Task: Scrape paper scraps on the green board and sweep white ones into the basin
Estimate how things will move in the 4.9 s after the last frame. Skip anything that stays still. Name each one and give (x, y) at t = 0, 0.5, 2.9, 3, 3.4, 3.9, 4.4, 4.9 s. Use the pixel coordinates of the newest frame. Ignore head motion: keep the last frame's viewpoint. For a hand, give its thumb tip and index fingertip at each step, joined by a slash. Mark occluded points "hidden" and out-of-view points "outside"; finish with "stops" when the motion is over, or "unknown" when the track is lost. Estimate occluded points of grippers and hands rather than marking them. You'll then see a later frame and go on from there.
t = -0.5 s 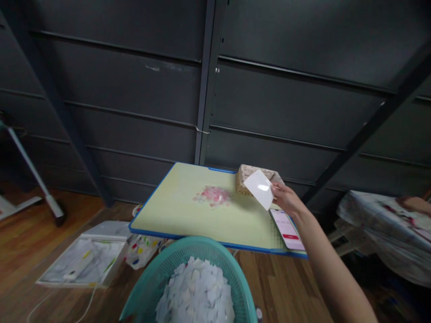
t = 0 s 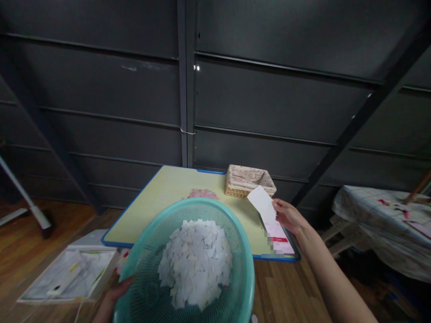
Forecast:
teal plastic basin: hidden (190, 188) (247, 189) stops
white scraper card: (263, 206) (285, 196) (235, 212) (233, 211) (229, 224) (219, 211) (221, 212) (213, 211)
fabric-lined wicker basket: (249, 182) (249, 182) hidden hidden (185, 306) (190, 288) (186, 283) (183, 283)
right hand: (272, 206)/(273, 206) (270, 186)/(274, 192) (249, 197)/(249, 206) (244, 201)/(245, 206) (240, 225)/(237, 218) (227, 213)/(225, 207) (227, 213)/(226, 208) (221, 212)/(221, 207)

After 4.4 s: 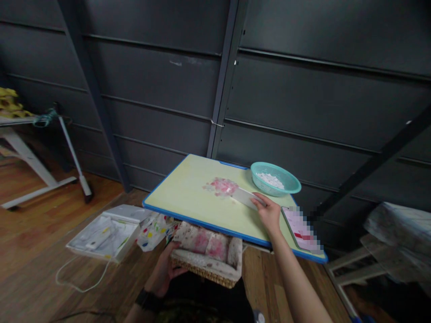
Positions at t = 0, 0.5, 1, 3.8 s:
white scraper card: (245, 198) (238, 197) (232, 199) (254, 192)
right hand: (252, 199)/(250, 196) (246, 198)/(245, 194) (239, 196)/(237, 192) (260, 190)/(262, 186)

